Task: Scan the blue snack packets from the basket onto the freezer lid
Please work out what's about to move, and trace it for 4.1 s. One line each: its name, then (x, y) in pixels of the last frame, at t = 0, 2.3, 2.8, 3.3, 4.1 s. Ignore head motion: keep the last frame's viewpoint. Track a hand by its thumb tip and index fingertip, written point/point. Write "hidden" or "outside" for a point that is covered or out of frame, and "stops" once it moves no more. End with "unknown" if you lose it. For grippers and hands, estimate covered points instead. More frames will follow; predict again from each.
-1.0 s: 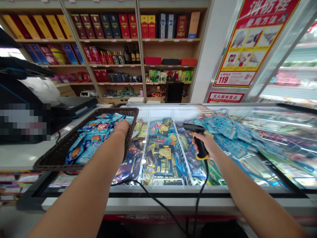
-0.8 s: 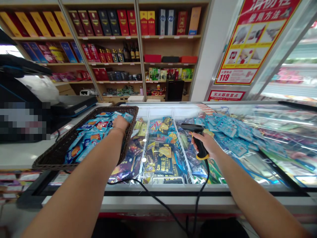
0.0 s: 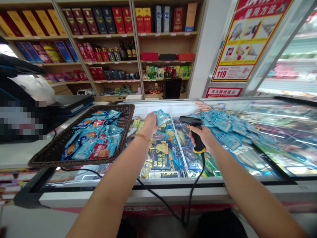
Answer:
black and yellow barcode scanner: (195, 132) (250, 128) (202, 123) (197, 129) (201, 127)
blue snack packet: hidden hidden hidden (113, 114) (169, 120)
right hand: (188, 127)/(189, 128) (244, 122)/(242, 124) (196, 118)/(194, 120) (191, 124)/(191, 126) (195, 122)/(195, 125)

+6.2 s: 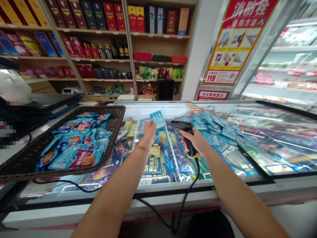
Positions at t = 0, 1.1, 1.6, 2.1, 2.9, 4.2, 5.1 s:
black and yellow barcode scanner: (187, 136) (221, 129) (185, 131) (185, 134) (182, 135) (224, 128) (231, 135)
blue snack packet: hidden hidden hidden (102, 119) (151, 120) hidden hidden
left hand: (158, 121)/(157, 124) (173, 111)/(171, 109) (104, 130)/(108, 128) (109, 124)/(104, 123) (153, 122)/(150, 121) unknown
right hand: (180, 131)/(183, 135) (214, 123)/(215, 127) (179, 125)/(181, 127) (179, 130)/(182, 132) (176, 132)/(177, 133) (217, 123)/(221, 129) (223, 129)/(224, 132)

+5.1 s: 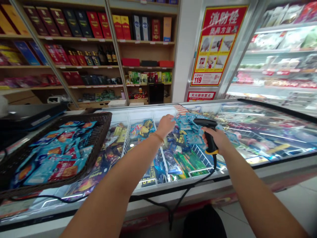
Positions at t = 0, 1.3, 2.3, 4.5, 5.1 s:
black and yellow barcode scanner: (209, 134) (167, 139) (162, 143) (187, 132) (167, 139)
right hand: (202, 128)/(203, 131) (160, 135)/(163, 137) (155, 140)/(158, 141) (180, 127)/(182, 131) (160, 136)/(163, 138)

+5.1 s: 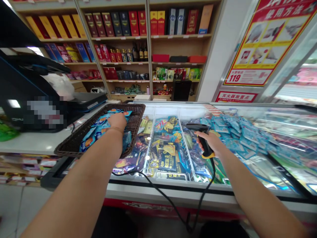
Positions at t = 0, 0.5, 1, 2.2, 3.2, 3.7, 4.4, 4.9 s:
black and yellow barcode scanner: (202, 138) (206, 135) (203, 137) (239, 132) (257, 138) (200, 133) (202, 138) (204, 136)
blue snack packet: (125, 115) (147, 118) (171, 120) (197, 117) hidden hidden hidden hidden
blue snack packet: hidden hidden hidden hidden hidden hidden (126, 117) (170, 112)
right hand: (194, 132)/(197, 136) (198, 130)/(200, 133) (195, 132)/(196, 135) (231, 125)/(231, 129) (248, 131)/(249, 135) (193, 128)/(193, 130) (195, 132)/(196, 134) (198, 130)/(197, 132)

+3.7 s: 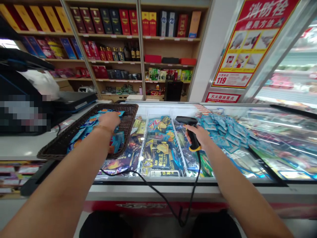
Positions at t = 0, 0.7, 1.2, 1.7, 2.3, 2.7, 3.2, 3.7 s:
black and yellow barcode scanner: (191, 131) (193, 136) (195, 134) (194, 134) (189, 137) (190, 136) (260, 134) (256, 139)
blue snack packet: hidden (119, 117) (163, 112) (162, 121) (165, 119) (165, 119) (215, 118) (222, 118)
right hand: (185, 126)/(185, 129) (186, 131)/(188, 133) (189, 128)/(189, 130) (188, 129)/(188, 131) (183, 133)/(186, 141) (185, 132)/(188, 136) (252, 127)/(252, 131) (250, 132)/(250, 135)

